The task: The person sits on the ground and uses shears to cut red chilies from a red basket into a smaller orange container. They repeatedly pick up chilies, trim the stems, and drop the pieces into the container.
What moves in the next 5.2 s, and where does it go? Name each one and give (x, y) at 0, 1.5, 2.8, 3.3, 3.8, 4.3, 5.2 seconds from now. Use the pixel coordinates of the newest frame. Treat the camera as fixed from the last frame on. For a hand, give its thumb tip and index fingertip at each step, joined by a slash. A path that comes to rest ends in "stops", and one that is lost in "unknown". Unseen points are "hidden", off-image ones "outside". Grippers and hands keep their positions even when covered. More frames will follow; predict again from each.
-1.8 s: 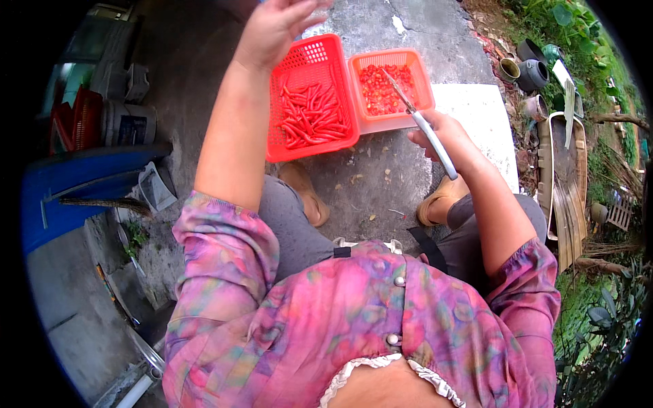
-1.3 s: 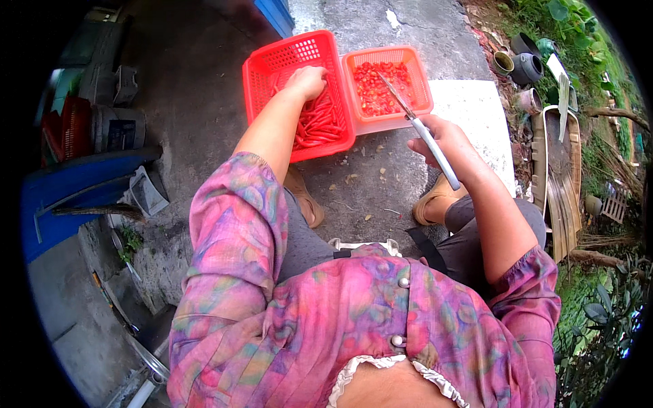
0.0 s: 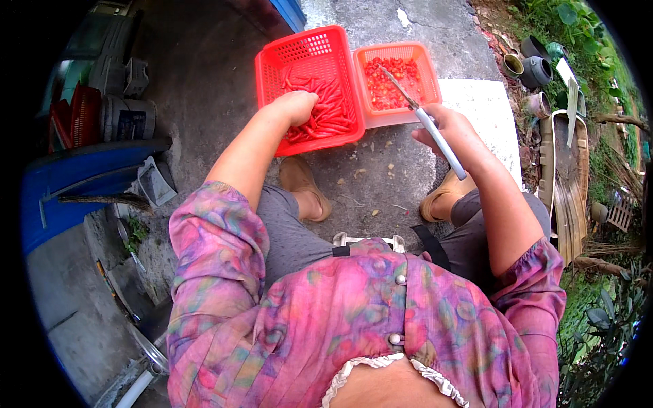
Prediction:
grey-handled shears: (419, 112) (403, 113) (415, 111) (415, 113) (415, 114) (419, 113) (413, 116)
bunch of red chilies: hidden (368, 96) (380, 93) (380, 92) (382, 91) (376, 83) (384, 91)
left hand: (304, 109)/(309, 106) (368, 107)/(374, 115) (379, 100)/(373, 108) (381, 99)/(376, 107) (383, 96)/(380, 104) (379, 90)/(375, 98) (387, 93)/(383, 103)
right hand: (415, 133)/(420, 118) (395, 138)/(396, 116) (417, 144)/(410, 123) (417, 139)/(416, 128) (417, 140)/(413, 120) (417, 140)/(416, 127) (416, 144)/(415, 126)

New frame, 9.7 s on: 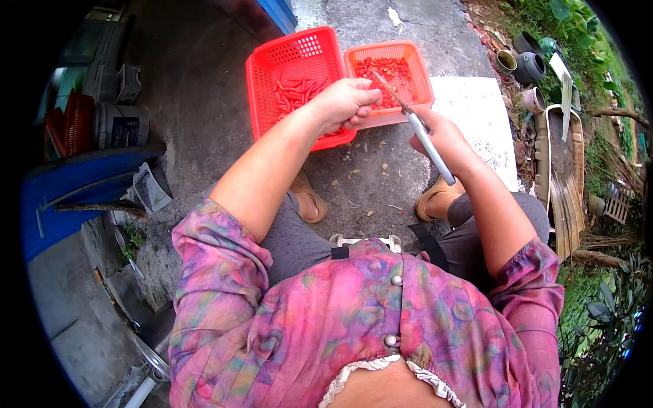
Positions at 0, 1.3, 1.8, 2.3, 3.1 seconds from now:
left hand: (380, 94)/(378, 102) (379, 92)/(376, 104) (341, 77)/(337, 81) (312, 136)/(320, 124) (299, 93)/(304, 85)

